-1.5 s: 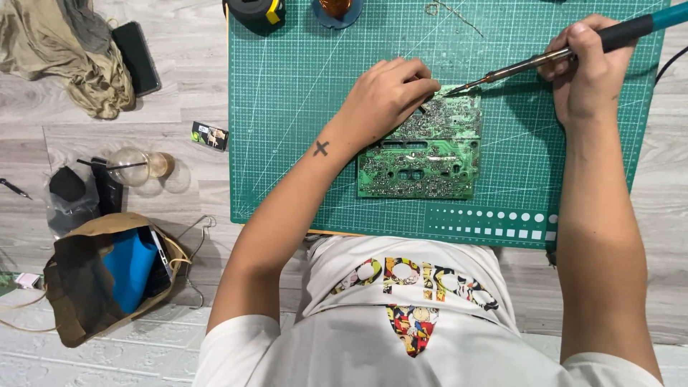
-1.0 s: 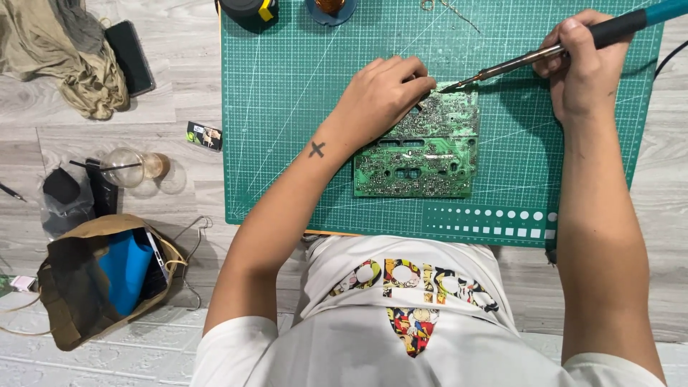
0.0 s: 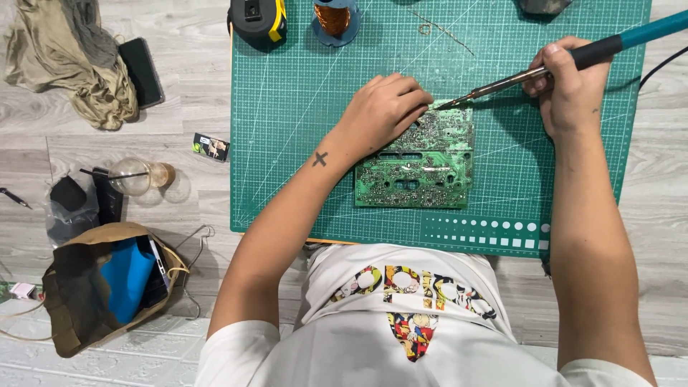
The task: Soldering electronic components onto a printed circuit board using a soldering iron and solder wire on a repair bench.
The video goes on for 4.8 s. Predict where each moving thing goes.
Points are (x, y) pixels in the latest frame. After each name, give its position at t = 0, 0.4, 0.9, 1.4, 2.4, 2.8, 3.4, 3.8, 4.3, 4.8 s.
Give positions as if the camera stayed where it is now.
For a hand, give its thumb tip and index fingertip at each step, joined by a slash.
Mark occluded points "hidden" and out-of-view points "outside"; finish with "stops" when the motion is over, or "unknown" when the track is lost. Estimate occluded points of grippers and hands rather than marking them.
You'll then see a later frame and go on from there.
teal and black soldering iron: (568, 62) (570, 61) (568, 48) (502, 58) (526, 65) stops
short thin piece of wire: hidden hidden (425, 80) (413, 74) (451, 74) (447, 88) (441, 81) (436, 83) (436, 84) (445, 97)
left hand: (425, 108)/(426, 102) (425, 108)/(426, 104) (420, 85)/(424, 82) (411, 82)/(413, 80) (446, 79)/(448, 76) (447, 102)/(446, 81) (439, 87)/(443, 82) (431, 85)/(436, 84) (428, 80)/(433, 77) (442, 96)/(444, 96)
right hand: (547, 44)/(546, 61) (556, 43)/(552, 59) (542, 36)/(566, 34) (486, 91)/(483, 87) (458, 71)/(458, 70) (456, 87)/(457, 85) (448, 83)/(444, 80) (443, 84)/(440, 85) (442, 87)/(442, 89) (452, 87)/(453, 92)

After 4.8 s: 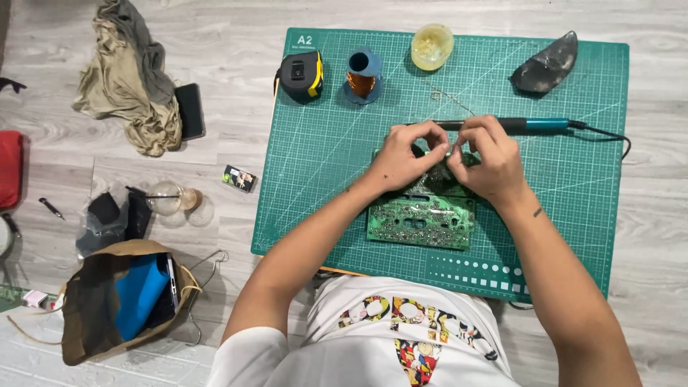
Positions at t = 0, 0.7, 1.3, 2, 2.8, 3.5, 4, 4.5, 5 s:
left hand: (448, 146)/(450, 146) (442, 149)/(440, 149) (437, 151)/(435, 152) (437, 137)/(442, 128) (444, 143)/(445, 135) (439, 136)/(443, 131) (442, 142)/(446, 137) stops
right hand: (458, 140)/(458, 144) (450, 145)/(450, 146) (444, 148)/(447, 150) (458, 133)/(454, 138) (459, 135)/(457, 137) (461, 132)/(461, 134) (454, 134)/(455, 136) stops

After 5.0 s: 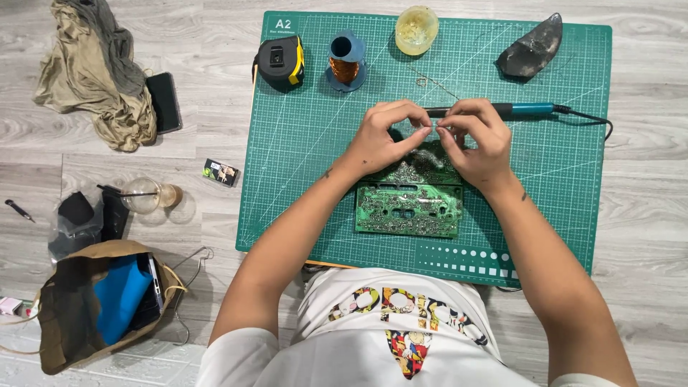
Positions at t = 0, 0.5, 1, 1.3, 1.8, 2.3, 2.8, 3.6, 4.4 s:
teal and black soldering iron: (495, 110) (495, 110) (495, 110) (495, 110) (495, 110) (495, 110) (495, 110) (473, 107) (564, 92)
short thin piece of wire: (434, 127) (436, 116) (432, 118) (435, 119) (443, 119) (449, 116) (435, 120) (418, 111) (396, 132)
left hand: (431, 130)/(436, 124) (430, 130)/(435, 113) (428, 125)/(433, 115) (434, 132)/(436, 116) (429, 129)/(432, 118) (430, 125)/(435, 97) (428, 121)/(433, 115) (414, 110)/(416, 111) (392, 131)/(391, 134)
right hand: (440, 123)/(440, 123) (445, 114)/(440, 116) (441, 116)/(438, 116) (441, 120)/(440, 115) (445, 120)/(453, 111) (451, 115)/(457, 111) (442, 119)/(446, 116) (484, 122)/(485, 103) (620, 93)/(596, 91)

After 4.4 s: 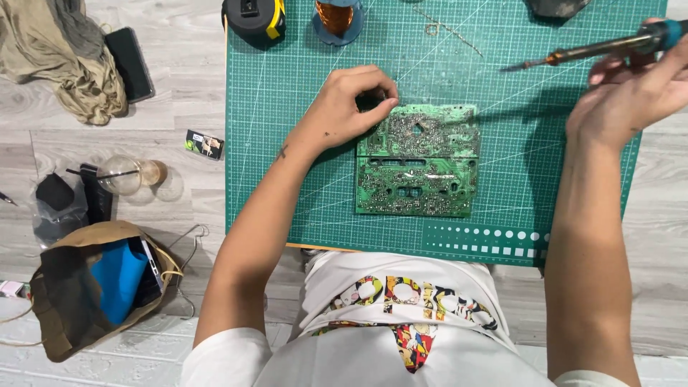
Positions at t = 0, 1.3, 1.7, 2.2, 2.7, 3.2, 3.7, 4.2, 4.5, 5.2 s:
teal and black soldering iron: (623, 44) (548, 78) (547, 78) (546, 81) (547, 80) (554, 76) (552, 78) (566, 73) (609, 57) (586, 72)
short thin piece of wire: (400, 102) (406, 108) (403, 107) (405, 111) (403, 109) (408, 107) (409, 109) (408, 104) (397, 83) (395, 75)
left hand: (395, 101)/(394, 104) (401, 106)/(400, 108) (398, 105)/(399, 108) (401, 112)/(399, 110) (399, 111)/(399, 109) (402, 108)/(402, 106) (404, 110)/(403, 108) (403, 108)/(404, 104) (389, 80)/(394, 78) (393, 76)/(393, 72)
right hand: (686, 41)/(651, 38) (521, 63)/(519, 73) (516, 64)/(515, 74) (516, 65)/(513, 76) (527, 57)/(522, 76) (535, 53)/(524, 73) (525, 57)/(519, 76) (543, 54)/(530, 72) (582, 40)/(555, 41) (548, 47)/(535, 42)

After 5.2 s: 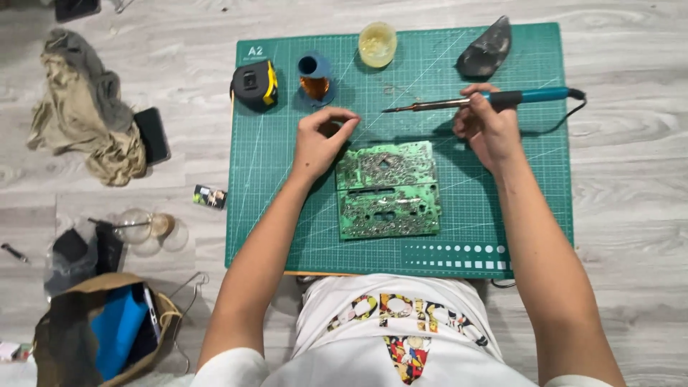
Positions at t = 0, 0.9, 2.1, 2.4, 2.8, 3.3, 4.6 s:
teal and black soldering iron: (480, 101) (485, 110) (476, 113) (476, 112) (475, 96) (443, 99) (439, 104)
short thin piece of wire: (360, 119) (378, 146) (375, 146) (375, 146) hidden hidden (396, 144)
left hand: (359, 120)/(359, 117) (375, 145)/(377, 147) (370, 146)/(374, 145) (370, 145)/(374, 145) (353, 122)/(355, 114) (351, 119)/(352, 109) (384, 147)/(393, 138)
right hand: (472, 93)/(465, 91) (466, 100)/(470, 106) (452, 108)/(455, 113) (455, 106)/(459, 110) (475, 85)/(468, 102) (453, 109)/(439, 113) (407, 139)/(409, 143)

